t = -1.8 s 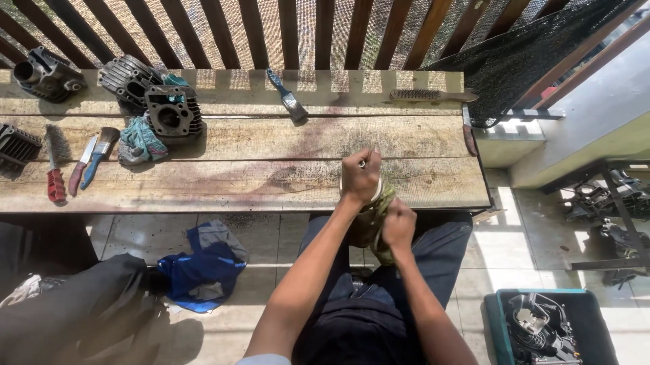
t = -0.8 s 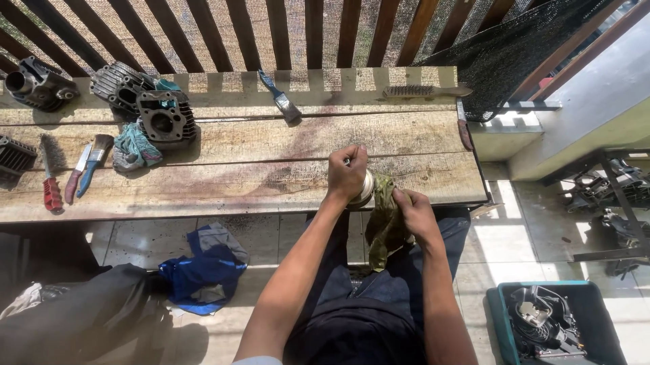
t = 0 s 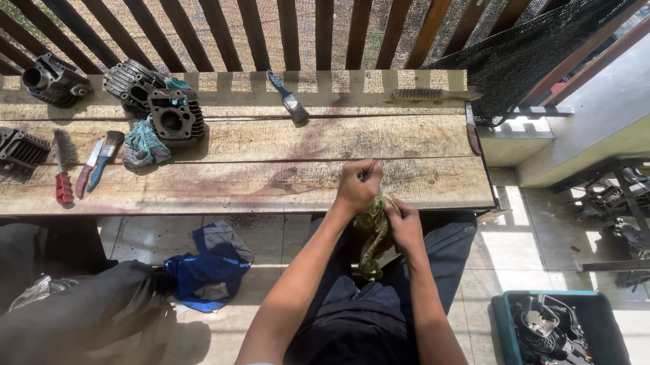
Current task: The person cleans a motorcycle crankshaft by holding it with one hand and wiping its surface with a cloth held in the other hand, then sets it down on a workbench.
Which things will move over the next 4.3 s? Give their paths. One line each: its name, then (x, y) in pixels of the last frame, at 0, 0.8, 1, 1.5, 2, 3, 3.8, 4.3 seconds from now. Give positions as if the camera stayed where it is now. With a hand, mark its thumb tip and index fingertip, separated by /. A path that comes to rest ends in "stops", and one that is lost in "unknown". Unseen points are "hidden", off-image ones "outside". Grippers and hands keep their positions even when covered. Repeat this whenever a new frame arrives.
olive green cloth: (374, 233) (369, 244) (393, 225) (390, 233) (363, 234) (353, 247) (355, 254) (367, 239)
left hand: (380, 164)/(372, 185) (402, 173)/(397, 188) (400, 174)/(390, 192) (403, 173)/(394, 188) (376, 156)/(370, 176) (368, 154)/(359, 175) (394, 162)/(385, 183) (370, 155)/(364, 175)
right hand: (388, 203)/(380, 205) (380, 215)/(379, 209) (438, 211)/(428, 201) (389, 190)/(380, 182) (370, 211)/(376, 205) (350, 222)/(343, 221) (359, 219)/(347, 217) (376, 219)/(375, 213)

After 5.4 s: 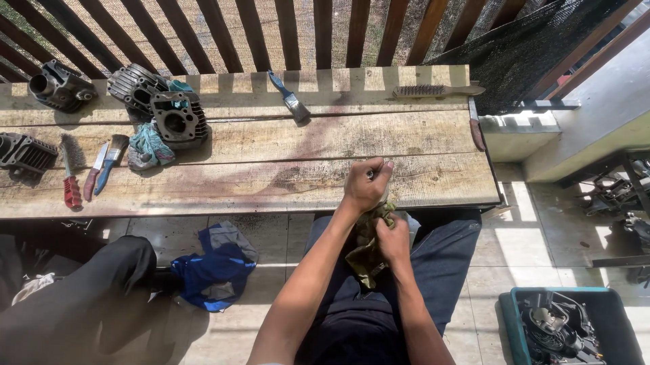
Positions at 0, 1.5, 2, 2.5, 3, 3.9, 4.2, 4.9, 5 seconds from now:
olive green cloth: (370, 243) (382, 234) (379, 236) (376, 234) (374, 235) (366, 234) (365, 233) (363, 237) (364, 238)
left hand: (389, 165)/(379, 184) (404, 167)/(392, 186) (403, 166)/(391, 185) (392, 163)/(382, 181) (400, 166)/(388, 184) (375, 157)/(367, 178) (372, 158)/(363, 179) (366, 158)/(358, 178) (365, 157)/(358, 178)
right hand: (378, 217)/(382, 214) (403, 210)/(398, 214) (405, 206)/(395, 220) (394, 208)/(390, 207) (393, 204)/(387, 205) (377, 217)/(372, 224) (371, 210)/(374, 218) (369, 217)/(368, 220) (369, 218)/(368, 218)

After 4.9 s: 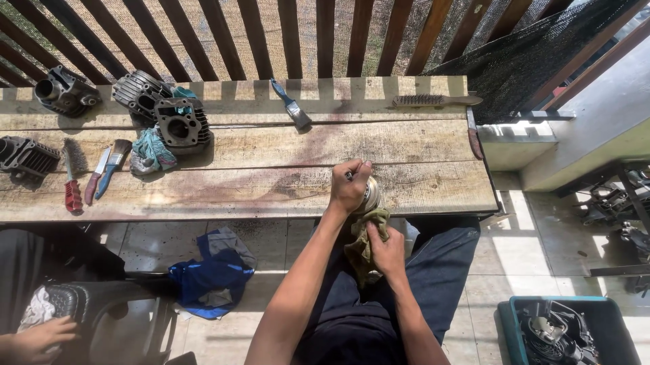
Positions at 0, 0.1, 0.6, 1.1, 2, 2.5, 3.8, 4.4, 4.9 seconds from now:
metal motorcycle crankshaft: (366, 193) (366, 193) (370, 192) (373, 194) (373, 194) (367, 196) (350, 170) (356, 177) (366, 193)
olive green cloth: (364, 243) (365, 244) (367, 242) (369, 241) (395, 209) (382, 232) (357, 193) (376, 203) (355, 227)
left hand: (368, 165)/(360, 185) (367, 164)/(360, 184) (377, 163)/(367, 183) (392, 168)/(381, 189) (392, 162)/(387, 180) (392, 166)/(384, 186) (362, 137)/(355, 155) (364, 133)/(356, 156) (394, 157)/(384, 175)
right hand: (370, 224)/(369, 226) (370, 224)/(369, 224) (378, 217)/(373, 223) (382, 224)/(382, 228) (402, 189)/(400, 174) (393, 193)/(396, 198) (356, 172)/(361, 163) (398, 175)/(391, 168) (358, 185)/(367, 180)

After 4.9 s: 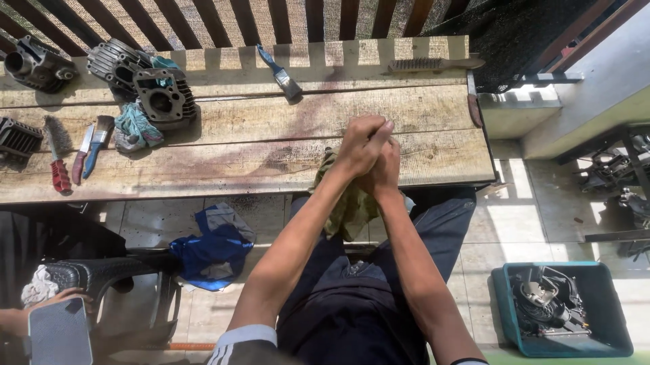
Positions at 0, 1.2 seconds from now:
olive green cloth: (348, 198) (359, 182)
left hand: (387, 122)/(376, 142) (408, 109)/(390, 106)
right hand: (350, 154)/(359, 147) (374, 176)/(375, 161)

